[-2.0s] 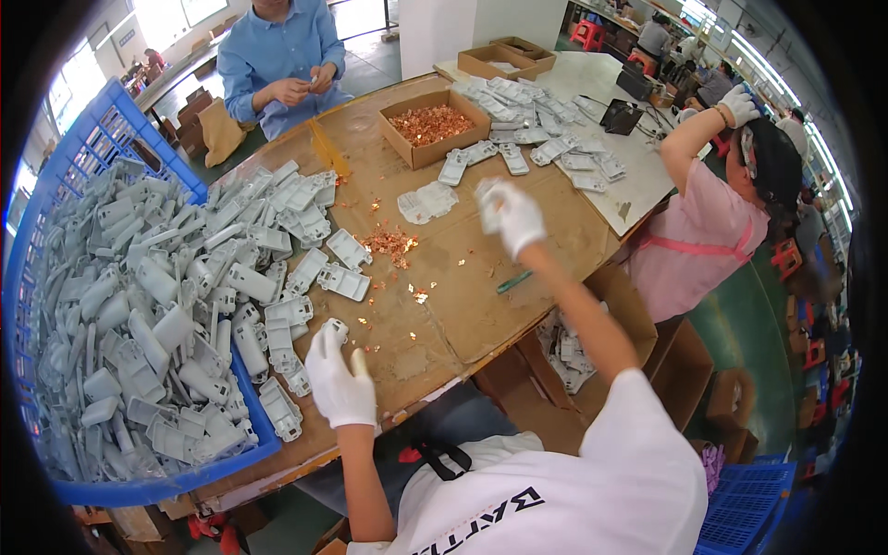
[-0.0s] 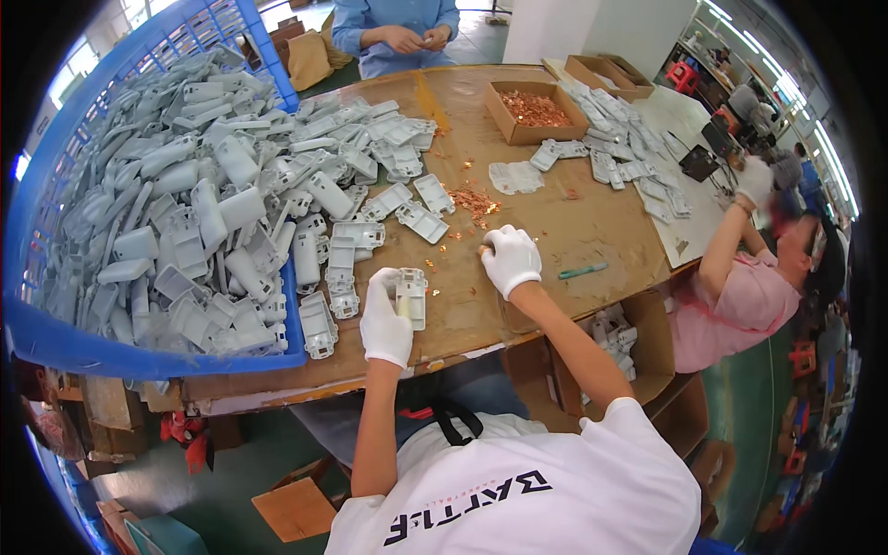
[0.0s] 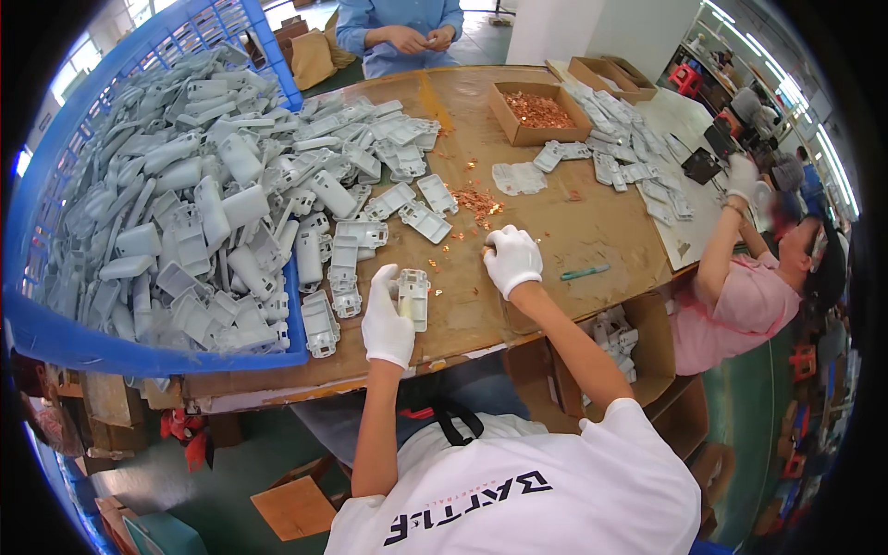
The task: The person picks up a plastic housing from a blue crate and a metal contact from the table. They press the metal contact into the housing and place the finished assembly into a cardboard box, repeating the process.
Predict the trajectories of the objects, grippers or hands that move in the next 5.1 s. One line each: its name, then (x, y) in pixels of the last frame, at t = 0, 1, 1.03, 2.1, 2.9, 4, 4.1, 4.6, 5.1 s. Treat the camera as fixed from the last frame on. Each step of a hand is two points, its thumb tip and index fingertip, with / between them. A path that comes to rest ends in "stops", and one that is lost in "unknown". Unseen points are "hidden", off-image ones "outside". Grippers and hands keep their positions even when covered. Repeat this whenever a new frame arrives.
grey plastic housing: (412, 298) (425, 302) (425, 303) (431, 304) (434, 316) (426, 298) (427, 296) (436, 282) (455, 274)
left hand: (402, 299)/(391, 271) (431, 306)/(418, 280) (431, 306)/(417, 280) (432, 306)/(421, 291) (433, 325)/(424, 299) (419, 285)/(415, 276) (417, 286)/(413, 271) (440, 316)/(431, 293) (456, 320)/(457, 300)
right hand: (488, 247)/(491, 246) (439, 295)/(434, 285) (438, 296)/(433, 286) (433, 296)/(425, 290) (436, 310)/(436, 306) (442, 304)/(431, 281) (446, 299)/(435, 279) (458, 286)/(457, 264) (474, 285)/(473, 263)

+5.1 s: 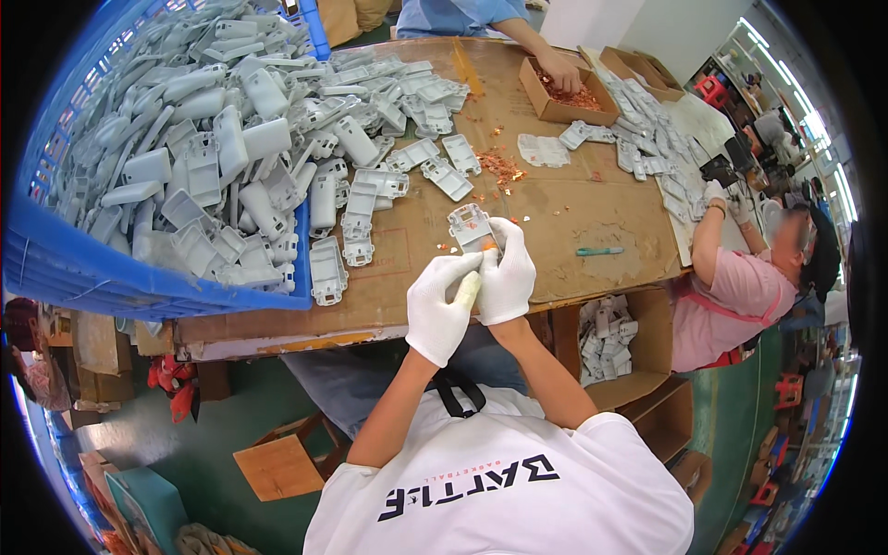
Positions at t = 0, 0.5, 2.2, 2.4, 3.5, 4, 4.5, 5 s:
grey plastic housing: (473, 233) (498, 225) (519, 195) (614, 160) hidden hidden hidden hidden
grey plastic housing: (357, 226) (357, 226) (357, 226) (357, 226) (357, 226) (357, 226) (368, 196) (375, 188)
small copper contact: (469, 223) (496, 212) (516, 184) hidden hidden hidden hidden hidden
left hand: (471, 279)/(474, 258) (494, 302)/(492, 273) (520, 294)/(516, 255) (474, 289)/(473, 249) (364, 288)/(355, 267) (351, 217)/(350, 203) (363, 192)/(372, 185) (360, 200)/(370, 192)
right hand: (491, 246)/(493, 223) (511, 230)/(516, 213) (536, 203)/(536, 193) (620, 158)/(618, 163) (511, 185)/(507, 183) (510, 188)/(509, 184) (531, 191)/(529, 184) (450, 221)/(444, 209)

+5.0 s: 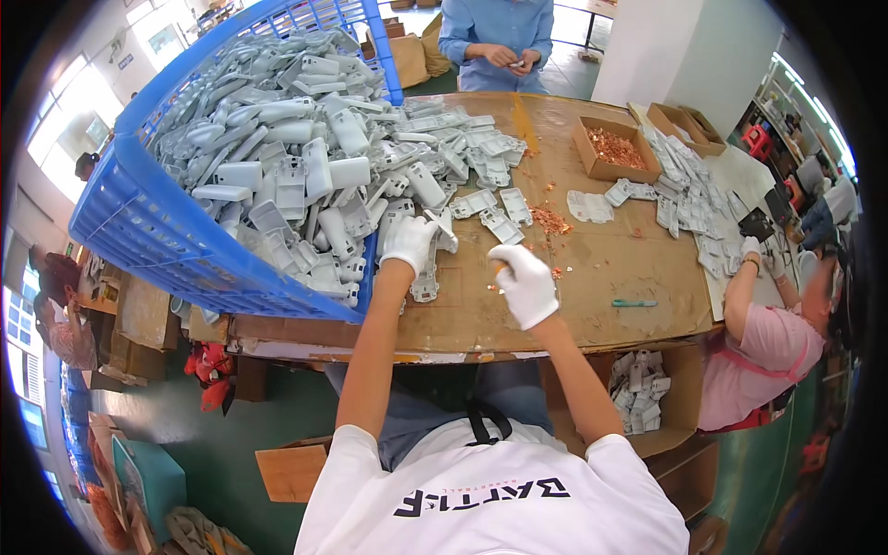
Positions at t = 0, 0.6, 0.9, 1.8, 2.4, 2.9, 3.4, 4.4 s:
grey plastic housing: (438, 229) (472, 273) (475, 296) (486, 316) (492, 318) (488, 316) (479, 313) (461, 298)
left hand: (424, 238)/(433, 232) (473, 279)/(460, 255) (492, 297)/(476, 279) (488, 323)/(481, 300) (493, 331)/(489, 303) (477, 316)/(477, 293) (482, 312)/(483, 299) (476, 288)/(467, 277)
right hand: (502, 265)/(497, 254) (484, 272)/(483, 265) (494, 288)/(488, 277) (499, 308)/(493, 294) (499, 315)/(499, 303) (497, 314)/(490, 294) (502, 309)/(489, 296) (493, 294)/(474, 259)

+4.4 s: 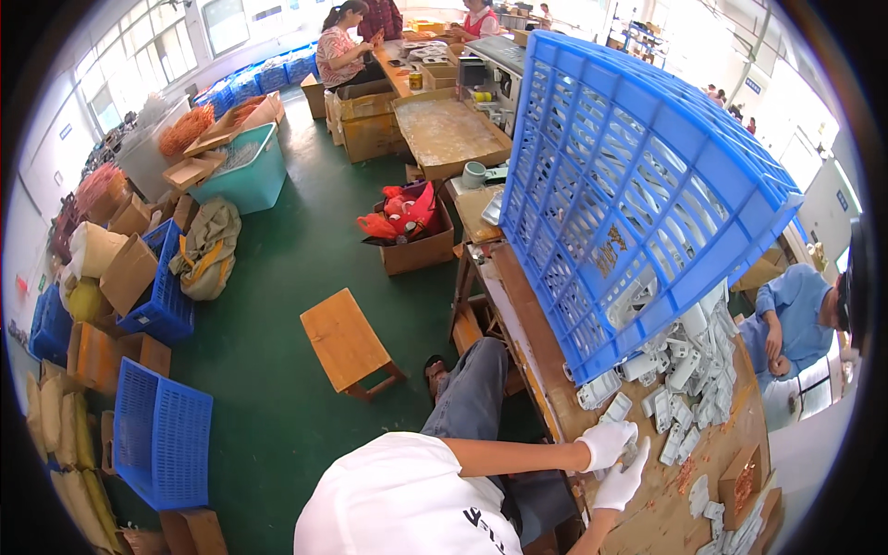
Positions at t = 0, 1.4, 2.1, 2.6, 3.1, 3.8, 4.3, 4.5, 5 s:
grey plastic housing: (627, 451) (622, 444) (618, 442) (619, 447) (616, 459) (622, 460) (626, 468) (645, 477) (714, 521)
left hand: (621, 452)/(627, 440) (626, 428)/(626, 435) (621, 435)/(626, 434) (624, 436)/(627, 437) (625, 450)/(625, 455) (628, 452)/(630, 454) (633, 457)/(636, 456) (626, 457)/(629, 448) (544, 460)/(546, 466)
right hand: (621, 467)/(645, 439) (609, 463)/(622, 440) (602, 454)/(615, 439) (603, 456)/(621, 438) (603, 467)/(619, 452) (603, 475)/(623, 455) (607, 477)/(626, 460) (632, 486)/(651, 475) (708, 524)/(715, 526)

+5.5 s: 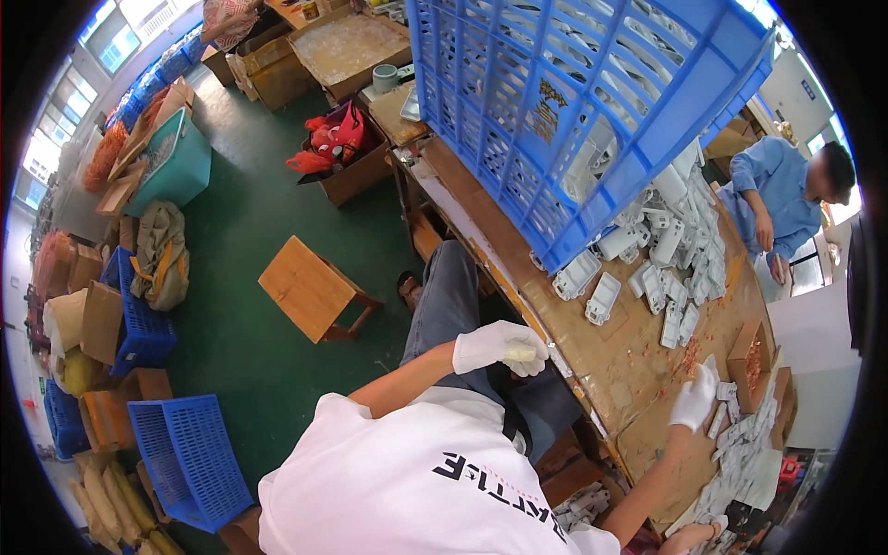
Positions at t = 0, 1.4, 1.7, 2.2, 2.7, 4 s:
left hand: (535, 355)/(542, 357) (596, 365)/(607, 371) (601, 374)/(605, 379) (597, 393)/(603, 384) (562, 344)/(570, 319) (568, 225)/(565, 209)
right hand: (691, 386)/(697, 369) (605, 360)/(609, 349) (606, 356)/(607, 347) (607, 355)/(602, 348) (609, 341)/(603, 336) (581, 342)/(586, 337)

